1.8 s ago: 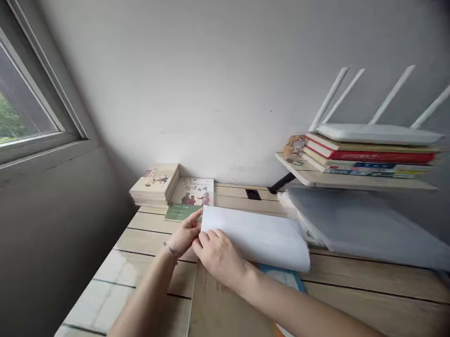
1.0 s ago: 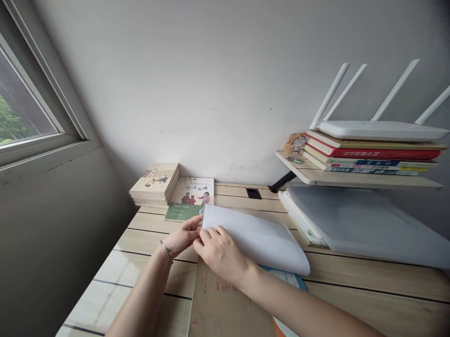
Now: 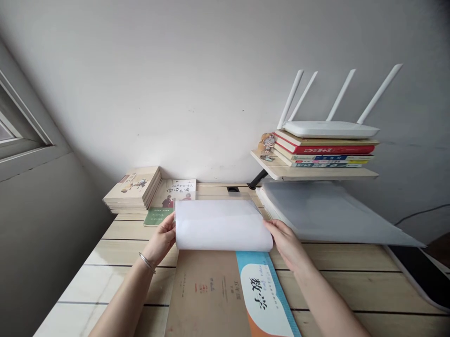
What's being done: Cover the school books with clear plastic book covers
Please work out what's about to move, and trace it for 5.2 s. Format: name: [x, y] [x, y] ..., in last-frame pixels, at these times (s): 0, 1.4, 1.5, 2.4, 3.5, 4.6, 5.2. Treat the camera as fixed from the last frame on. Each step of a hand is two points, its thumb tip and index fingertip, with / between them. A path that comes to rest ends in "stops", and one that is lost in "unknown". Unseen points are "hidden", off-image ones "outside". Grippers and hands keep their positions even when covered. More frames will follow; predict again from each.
clear plastic book cover: [222, 225] [223, 226] [223, 225] [218, 238] [226, 231] stops
left hand: [185, 230]/[185, 209] [184, 225]/[178, 209] [182, 224]/[177, 208] [217, 192]/[217, 193] [249, 193]/[246, 198] [257, 199]/[256, 203] [260, 194]/[254, 194]
right hand: [263, 219]/[265, 226] [263, 220]/[267, 227] [263, 221]/[268, 226] [257, 227]/[264, 225] [261, 224]/[265, 229] stops

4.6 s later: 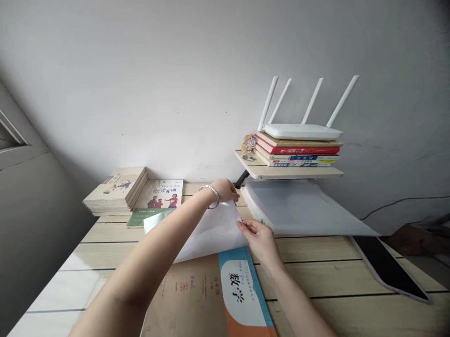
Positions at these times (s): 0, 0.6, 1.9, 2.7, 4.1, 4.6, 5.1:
blue and orange math textbook: [207, 286] [207, 283] [202, 281] [194, 300] [190, 301] [198, 291] [197, 291]
clear plastic book cover: [210, 231] [210, 229] [203, 226] [212, 234] [209, 235] [205, 228] [200, 231]
left hand: [237, 198]/[236, 202] [239, 193]/[235, 193] [160, 229]/[164, 215] [161, 235]/[167, 213] [162, 230]/[168, 215] [160, 228]/[164, 214] [160, 228]/[163, 224]
right hand: [237, 222]/[239, 228] [240, 220]/[239, 223] [237, 218]/[245, 215] [162, 252]/[158, 251] [165, 251]/[158, 250] [161, 261]/[159, 252] [181, 269]/[180, 249]

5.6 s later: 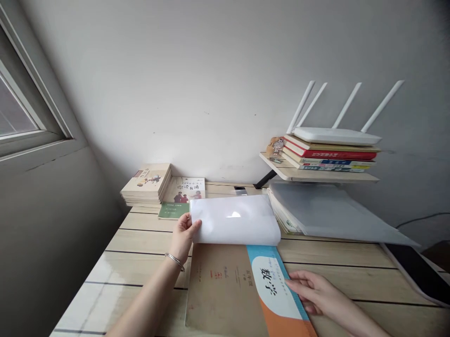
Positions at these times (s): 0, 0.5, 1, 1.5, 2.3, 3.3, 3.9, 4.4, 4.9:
blue and orange math textbook: [240, 281] [234, 280] [234, 281] [259, 246] [239, 238] stops
clear plastic book cover: [234, 220] [229, 219] [228, 218] [219, 219] [210, 217] [209, 217] [208, 218] [204, 220] [203, 223]
left hand: [202, 220]/[198, 220] [197, 219]/[194, 217] [194, 217]/[190, 215] [186, 228]/[184, 217] [202, 249]/[193, 224] [219, 250]/[211, 246] [215, 252]/[208, 245] [217, 255]/[211, 252] [215, 256]/[211, 255]
right hand: [287, 279]/[287, 280] [278, 270]/[289, 274] [269, 269]/[276, 273] [253, 197]/[249, 193] [216, 257]/[208, 243] [220, 257]/[208, 248] [221, 257]/[212, 251] [220, 259]/[211, 251] [221, 261]/[212, 255]

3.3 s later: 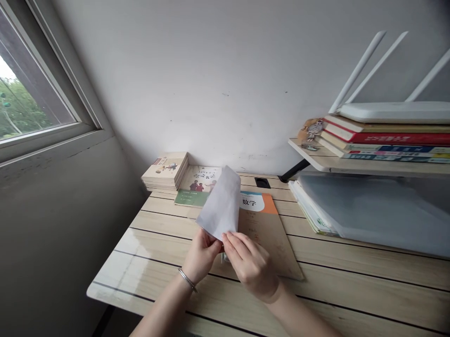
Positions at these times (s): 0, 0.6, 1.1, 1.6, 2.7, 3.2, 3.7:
clear plastic book cover: [221, 206] [220, 206] [216, 208] [214, 210] [213, 213] [215, 216] [236, 221]
left hand: [229, 239]/[222, 234] [226, 241]/[219, 233] [228, 243]/[222, 239] [226, 245]/[222, 243] [225, 248]/[220, 237] [196, 189]/[203, 189] [215, 177]/[217, 180]
right hand: [230, 246]/[218, 235] [232, 246]/[223, 239] [231, 247]/[222, 239] [231, 250]/[222, 243] [236, 217]/[229, 211] [227, 179]/[227, 178] [227, 179]/[233, 181]

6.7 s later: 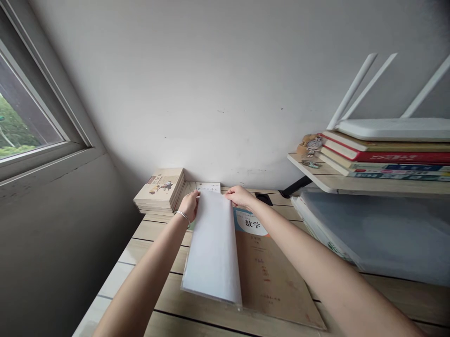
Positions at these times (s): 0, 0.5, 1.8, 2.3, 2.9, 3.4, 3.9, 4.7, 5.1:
blue and orange math textbook: [259, 265] [259, 265] [259, 266] [260, 266] [263, 271] [265, 269] [263, 268] [264, 254] [262, 254]
clear plastic book cover: [213, 248] [214, 247] [211, 242] [212, 242] [220, 240] [217, 239] [215, 242] [264, 254] [262, 254]
left hand: [203, 190]/[203, 195] [207, 197]/[205, 199] [187, 239]/[201, 240] [189, 241]/[206, 243] [222, 306]/[216, 271] [234, 295]/[223, 285] [233, 298]/[227, 289] [280, 304]/[280, 272] [277, 296]/[270, 264]
right hand: [223, 198]/[228, 199] [222, 198]/[225, 200] [236, 305]/[222, 293] [237, 305]/[226, 296] [235, 295]/[229, 290] [235, 298]/[228, 290] [234, 303]/[222, 292] [292, 244]/[284, 228] [278, 234]/[272, 224]

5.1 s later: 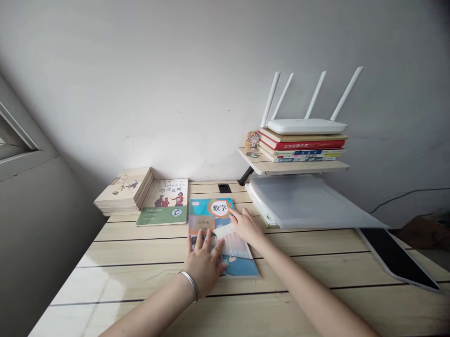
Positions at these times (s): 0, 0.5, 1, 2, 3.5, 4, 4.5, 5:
blue and orange math textbook: [219, 234] [220, 236] [223, 241] [221, 240] [214, 245] [214, 244] [215, 245] [217, 250]
clear plastic book cover: [219, 234] [220, 236] [223, 241] [221, 240] [214, 245] [214, 244] [215, 245] [217, 250]
left hand: [226, 263]/[224, 240] [197, 239]/[197, 226] [202, 233]/[194, 224] [245, 243]/[240, 218] unknown
right hand: [232, 216]/[229, 209] [235, 218]/[236, 212] [237, 215]/[243, 227] [238, 214]/[238, 217] [227, 220]/[223, 222] [226, 221]/[227, 225] [229, 222]/[232, 232] [228, 220]/[228, 228]

